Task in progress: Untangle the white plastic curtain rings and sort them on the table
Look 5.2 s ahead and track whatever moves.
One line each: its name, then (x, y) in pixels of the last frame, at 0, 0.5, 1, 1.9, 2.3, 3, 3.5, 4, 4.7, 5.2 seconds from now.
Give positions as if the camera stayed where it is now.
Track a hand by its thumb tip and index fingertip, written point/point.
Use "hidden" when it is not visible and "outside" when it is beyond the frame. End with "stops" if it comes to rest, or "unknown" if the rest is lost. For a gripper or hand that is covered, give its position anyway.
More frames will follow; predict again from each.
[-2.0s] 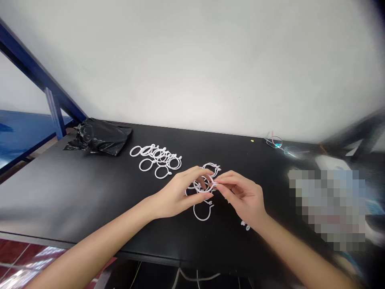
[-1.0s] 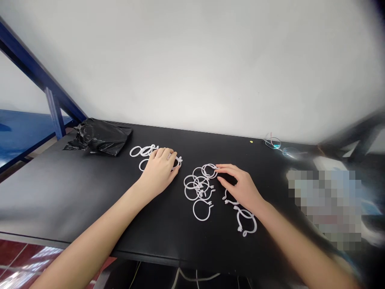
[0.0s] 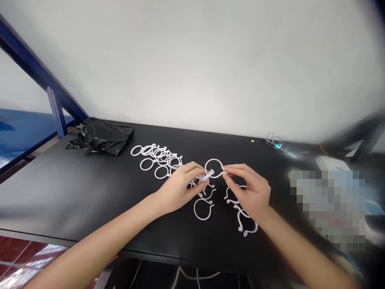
white plastic curtain ring: (214, 168) (219, 164) (229, 155) (207, 178) (186, 161) hidden hidden hidden hidden hidden
white plastic curtain ring: (206, 177) (204, 167) (190, 159) (210, 174) (210, 174) (216, 172) (211, 179) (209, 184) hidden hidden
left hand: (207, 182)/(210, 178) (204, 167)/(203, 181) (191, 155)/(192, 169) (210, 189)/(211, 171) (188, 165)/(191, 154) (207, 186)/(206, 159) (207, 190)/(216, 163) (211, 194)/(220, 179) (181, 162)/(183, 156) (203, 189)/(208, 184)
right hand: (226, 176)/(223, 173) (230, 172)/(227, 167) (236, 163)/(237, 159) (219, 183)/(218, 184) (220, 178)/(216, 177) (217, 182)/(216, 180) (221, 184)/(217, 173) (220, 183)/(216, 183) (220, 176)/(218, 177) (225, 171)/(224, 174)

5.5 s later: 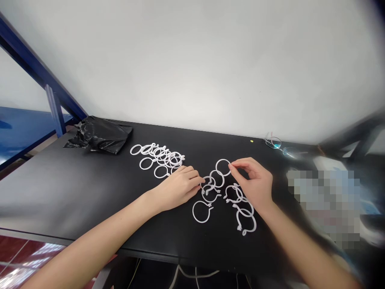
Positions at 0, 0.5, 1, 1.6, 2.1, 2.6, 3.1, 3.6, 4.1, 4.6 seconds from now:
white plastic curtain ring: (223, 167) (225, 167) (219, 176) (220, 171) (232, 168) (209, 182) (205, 179) (191, 170) hidden hidden
white plastic curtain ring: hidden hidden (214, 177) (191, 157) (203, 167) stops
left hand: (200, 185)/(205, 184) (211, 193)/(217, 173) (214, 183)/(213, 186) (195, 160)/(189, 167) (204, 171)/(205, 164) (214, 194)/(216, 173) (211, 189)/(217, 172) (203, 175)/(200, 165) (174, 158)/(181, 151) (183, 182)/(189, 184)
right hand: (230, 167)/(231, 169) (234, 167)/(234, 168) (226, 174)/(227, 176) (228, 172)/(229, 173) (232, 166)/(231, 167) (217, 180)/(215, 181) (218, 183)/(217, 182) (217, 180)/(216, 171) (221, 174)/(219, 173) (228, 176)/(223, 175)

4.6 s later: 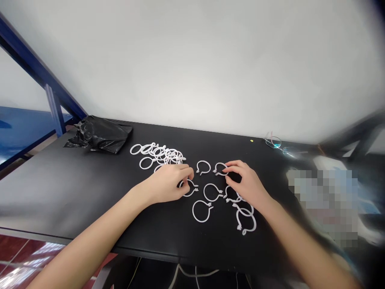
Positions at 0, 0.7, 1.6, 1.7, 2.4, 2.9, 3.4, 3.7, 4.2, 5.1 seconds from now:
white plastic curtain ring: (203, 167) (203, 167) (203, 167) (203, 167) (203, 167) (203, 167) (222, 166) (216, 170) (206, 183) (183, 161)
white plastic curtain ring: (221, 169) (221, 169) (209, 176) (209, 176) (207, 184) hidden hidden hidden hidden hidden
white plastic curtain ring: (188, 188) (201, 186) hidden hidden hidden (201, 185) stops
left hand: (183, 182)/(189, 183) (199, 180)/(201, 183) (212, 185)/(219, 168) (212, 182)/(218, 167) (214, 189)/(217, 181) (183, 162)/(187, 155) (192, 180)/(202, 180) (205, 186)/(209, 163) (211, 193)/(215, 175) (183, 164)/(186, 153)
right hand: (228, 175)/(223, 174) (223, 173)/(226, 179) (215, 189)/(212, 191) (214, 189)/(210, 188) (220, 185)/(215, 184) (210, 187)/(203, 175) (227, 175)/(218, 176) (217, 179)/(212, 181) (215, 188)/(218, 181) (205, 192)/(202, 190)

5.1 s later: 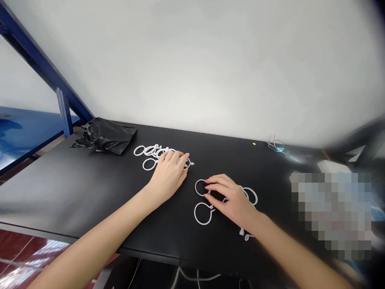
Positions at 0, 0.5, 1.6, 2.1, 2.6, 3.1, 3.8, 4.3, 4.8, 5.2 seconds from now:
white plastic curtain ring: (202, 187) (203, 187) (202, 181) (192, 165) (193, 163) (193, 163) (193, 163) hidden hidden hidden
white plastic curtain ring: (217, 196) (217, 196) (217, 196) (217, 196) (215, 189) (208, 180) (205, 182) (194, 167) hidden hidden
white plastic curtain ring: (203, 213) (203, 213) (203, 213) (203, 213) (203, 213) (203, 213) (203, 213) (203, 213) (203, 213) (204, 203)
white plastic curtain ring: hidden hidden hidden hidden hidden hidden hidden (239, 196) (239, 196) (227, 182)
white plastic curtain ring: (250, 196) (250, 196) (250, 196) (250, 196) (250, 196) (250, 196) (250, 196) (250, 196) (250, 196) (238, 188)
left hand: (185, 166)/(188, 155) (186, 167)/(189, 161) (211, 194)/(212, 181) (188, 167)/(195, 160) (207, 189)/(214, 178) (210, 189)/(201, 188) (211, 191)/(211, 181) (198, 173)/(201, 157) (206, 188)/(211, 182) (206, 189)/(209, 190)
right hand: (207, 194)/(204, 192) (210, 190)/(204, 188) (216, 187)/(212, 189) (218, 188)/(217, 188) (217, 180)/(218, 184) (220, 186)/(217, 180) (221, 190)/(214, 184) (227, 178)/(225, 170) (240, 190)/(240, 181) (229, 177)/(233, 181)

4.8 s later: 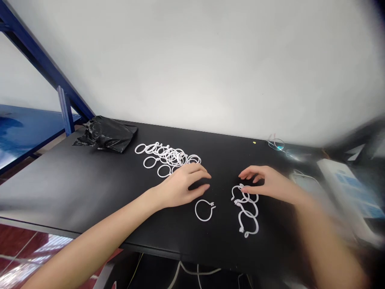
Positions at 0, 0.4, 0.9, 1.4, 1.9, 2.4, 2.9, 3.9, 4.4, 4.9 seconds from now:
white plastic curtain ring: (203, 210) (205, 201) (204, 193) (207, 188) (205, 187) (206, 187) (194, 163) hidden hidden hidden
white plastic curtain ring: (239, 193) (227, 180) (223, 180) (225, 180) (225, 180) (225, 180) (225, 181) (214, 178) (208, 181) (203, 171)
white plastic curtain ring: (250, 194) (239, 186) (235, 187) (235, 187) (235, 187) (235, 187) (235, 187) hidden hidden (233, 185)
left hand: (207, 186)/(212, 179) (207, 186)/(209, 188) (204, 184)/(205, 188) (208, 180)/(212, 181) (213, 197)/(219, 181) (215, 197)/(218, 183) (196, 167)/(203, 162) (216, 193)/(218, 168) (213, 195)/(215, 176) (204, 179)/(210, 164)
right hand: (240, 188)/(240, 179) (230, 175)/(233, 179) (225, 176)/(227, 174) (221, 188)/(213, 179) (216, 189)/(213, 188) (217, 188)/(213, 187) (227, 175)/(226, 173) (217, 182)/(214, 186) (218, 183)/(218, 184) (226, 176)/(224, 173)

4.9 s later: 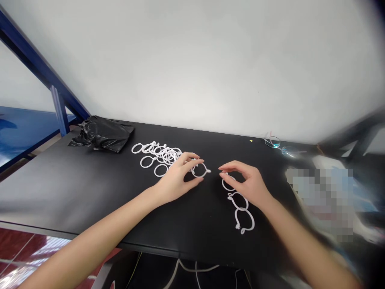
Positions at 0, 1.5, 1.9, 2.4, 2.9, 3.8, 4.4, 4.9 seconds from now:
white plastic curtain ring: (229, 183) (203, 188) (201, 196) (190, 169) hidden hidden hidden hidden
white plastic curtain ring: (239, 201) (239, 201) (239, 201) (239, 201) (217, 181) (209, 190) (211, 190) (203, 181)
left hand: (201, 177)/(206, 162) (216, 201)/(208, 184) (210, 200)/(201, 197) (201, 173)/(192, 165) (208, 184)/(206, 165) (207, 183)/(213, 190) (217, 203)/(220, 188) (206, 188)/(214, 176)
right hand: (222, 174)/(220, 171) (212, 188)/(214, 189) (209, 194)/(211, 199) (233, 199)/(231, 185) (219, 177)/(219, 179) (215, 184)/(209, 179) (215, 187)/(218, 192) (237, 208)/(231, 195)

